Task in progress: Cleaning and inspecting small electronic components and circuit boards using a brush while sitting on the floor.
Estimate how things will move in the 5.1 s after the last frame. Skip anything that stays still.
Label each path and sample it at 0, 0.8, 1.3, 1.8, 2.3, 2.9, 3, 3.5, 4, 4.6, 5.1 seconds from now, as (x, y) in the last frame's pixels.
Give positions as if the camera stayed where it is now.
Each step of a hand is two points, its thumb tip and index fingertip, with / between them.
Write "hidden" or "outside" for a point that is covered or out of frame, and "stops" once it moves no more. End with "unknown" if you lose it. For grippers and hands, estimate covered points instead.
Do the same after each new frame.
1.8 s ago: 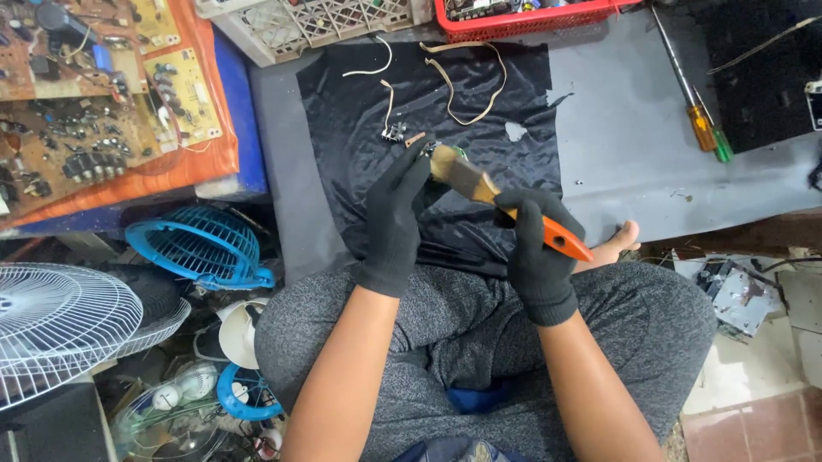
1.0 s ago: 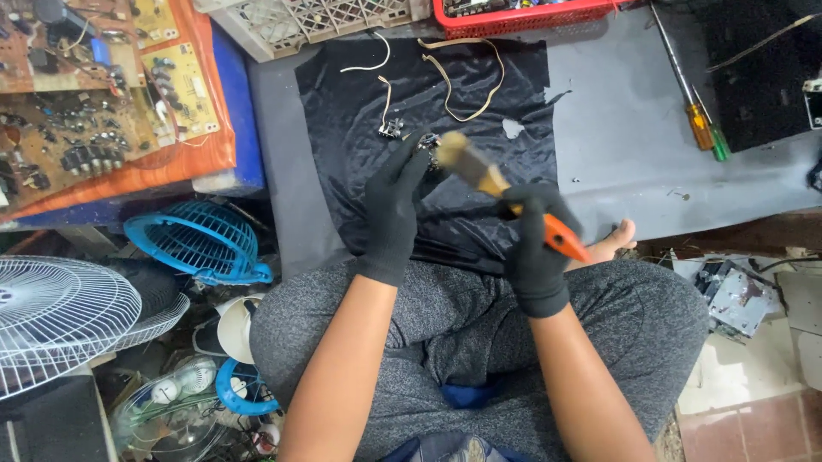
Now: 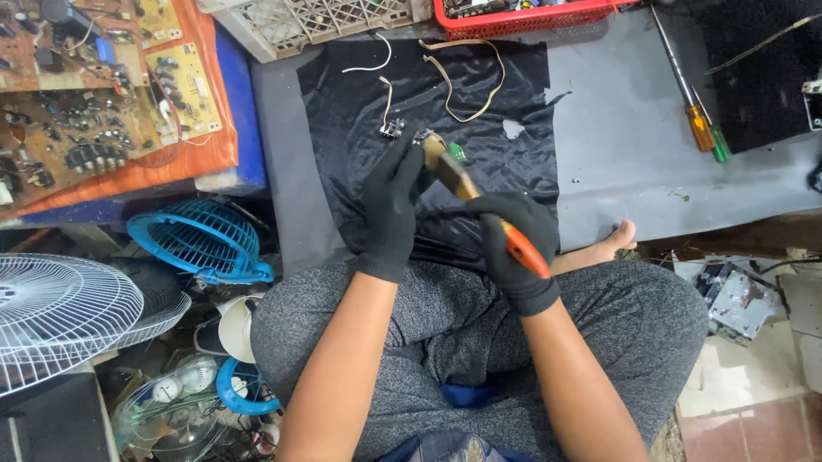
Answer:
paintbrush with orange-tipped handle: (482, 205) (484, 210) (477, 216) (495, 205) (504, 203) (487, 209) (504, 203) (506, 213) (513, 191) (541, 181) (525, 195)
small circuit board with soldered components: (426, 144) (427, 143) (437, 149) (438, 155) (440, 155) (430, 143) (434, 145) (438, 145) (438, 148) (439, 146) (446, 148)
left hand: (416, 148)/(408, 126) (419, 150)/(411, 130) (423, 158)/(417, 138) (429, 155)/(421, 136) (429, 154)/(425, 135) (419, 148)/(412, 127) (421, 149)/(413, 125) (429, 150)/(422, 128) (416, 158)/(416, 137) (428, 157)/(415, 121) (433, 161)/(422, 131)
right hand: (489, 207)/(479, 206) (493, 218)/(480, 208) (486, 224)/(474, 213) (502, 210)/(487, 202) (513, 210)/(493, 199) (492, 212)/(480, 204) (516, 202)/(497, 197) (513, 218)/(496, 207) (547, 193)/(515, 192) (570, 183)/(543, 181) (548, 192)/(521, 196)

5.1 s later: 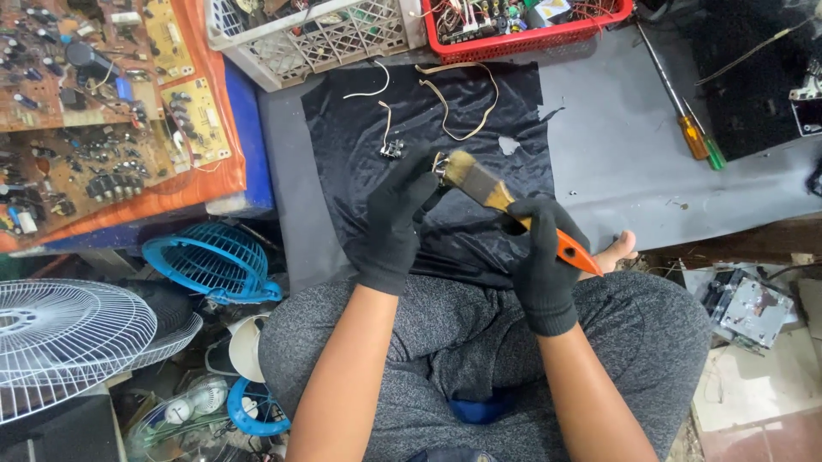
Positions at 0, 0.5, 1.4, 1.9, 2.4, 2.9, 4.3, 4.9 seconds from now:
paintbrush with orange-tipped handle: (518, 210) (493, 218) (489, 228) (502, 215) (495, 185) (492, 183) (473, 203) (485, 210)
small circuit board with soldered components: (442, 168) (432, 169) (427, 162) (440, 165) (469, 194) (467, 199) (417, 156) (428, 163)
left hand: (429, 181)/(419, 153) (418, 176)/(422, 153) (407, 168)/(417, 146) (429, 174)/(419, 150) (470, 206)/(461, 174) (430, 179)/(453, 178) (391, 155)/(416, 151) (406, 157)/(423, 156)
right hand: (539, 207)/(514, 212) (494, 219)/(483, 217) (483, 244)/(477, 227) (511, 211)/(490, 212) (491, 204)/(505, 192) (464, 205)/(492, 185) (475, 230)/(467, 211) (484, 227)/(479, 213)

